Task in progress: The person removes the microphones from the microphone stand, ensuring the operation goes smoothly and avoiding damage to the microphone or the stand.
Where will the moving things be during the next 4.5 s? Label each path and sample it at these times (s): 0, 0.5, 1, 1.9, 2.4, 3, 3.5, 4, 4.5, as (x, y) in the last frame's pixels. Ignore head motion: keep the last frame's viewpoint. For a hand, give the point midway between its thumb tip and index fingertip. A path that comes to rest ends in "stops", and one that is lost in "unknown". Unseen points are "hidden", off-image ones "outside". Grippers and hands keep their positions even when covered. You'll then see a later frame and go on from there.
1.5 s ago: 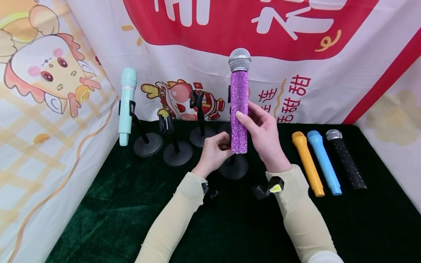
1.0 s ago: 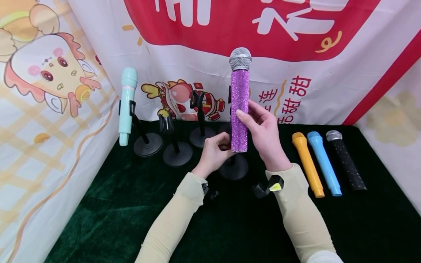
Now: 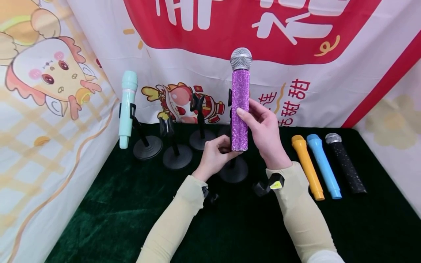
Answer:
purple glitter microphone: (240, 100) (240, 97) (240, 93) (241, 90) (241, 87) (242, 82) (249, 71) (259, 73) (263, 82)
right hand: (237, 103) (236, 100) (236, 96) (237, 91) (237, 89) (237, 83) (243, 75) (254, 76) (258, 86)

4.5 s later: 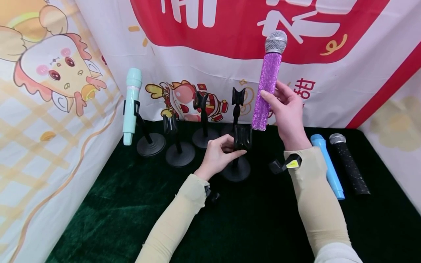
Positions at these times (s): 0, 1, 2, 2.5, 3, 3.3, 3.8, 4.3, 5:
purple glitter microphone: (268, 81) (272, 108) (282, 132) (285, 143) (288, 151) (288, 155) (288, 160) (290, 164) (291, 165)
right hand: (263, 85) (268, 109) (278, 130) (283, 141) (285, 148) (285, 153) (285, 157) (287, 159) (287, 161)

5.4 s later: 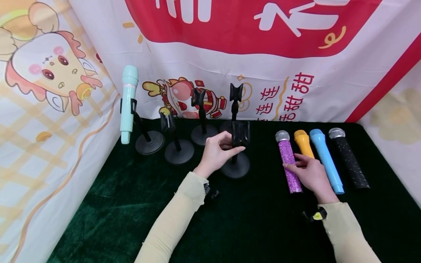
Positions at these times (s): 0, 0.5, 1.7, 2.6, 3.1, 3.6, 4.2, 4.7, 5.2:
right hand: (286, 158) (289, 158) (273, 134) (236, 128) stops

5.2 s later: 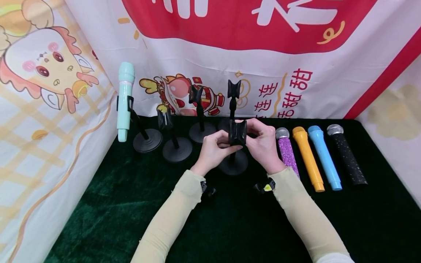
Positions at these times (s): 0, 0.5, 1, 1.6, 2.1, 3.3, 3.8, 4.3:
left hand: (234, 142) (233, 142) (233, 142) (233, 143) (233, 142) (220, 143) (185, 134) (159, 136)

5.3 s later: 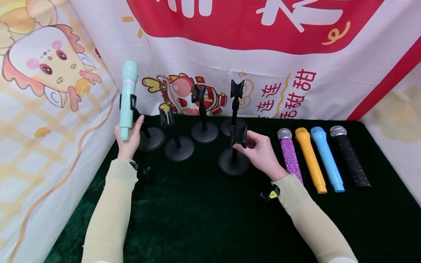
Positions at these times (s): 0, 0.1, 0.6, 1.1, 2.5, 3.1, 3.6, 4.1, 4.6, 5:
mint green microphone: (128, 100) (127, 100) (127, 100) (115, 96) (170, 121) (222, 141) (246, 148) stops
black microphone stand: (236, 151) (235, 150) (227, 138) (225, 139) stops
black microphone stand: (143, 126) (144, 125) (143, 126) (137, 125) (183, 153) (228, 173) (234, 178) stops
left hand: (139, 119) (138, 118) (136, 117) (129, 115) (178, 137) (221, 156) (241, 160) stops
right hand: (232, 141) (230, 140) (225, 132) (222, 132) (233, 129) (245, 128) (250, 127) (257, 123) (251, 129) (246, 129)

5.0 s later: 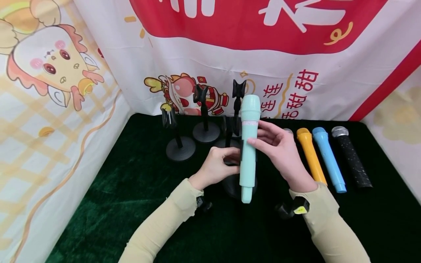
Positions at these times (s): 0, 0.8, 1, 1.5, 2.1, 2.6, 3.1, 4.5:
mint green microphone: (249, 149) (249, 149) (248, 149) (249, 145) (249, 136) (250, 131) stops
right hand: (248, 129) (247, 127) (247, 127) (248, 125) (249, 115) (249, 109) (249, 107) (247, 129)

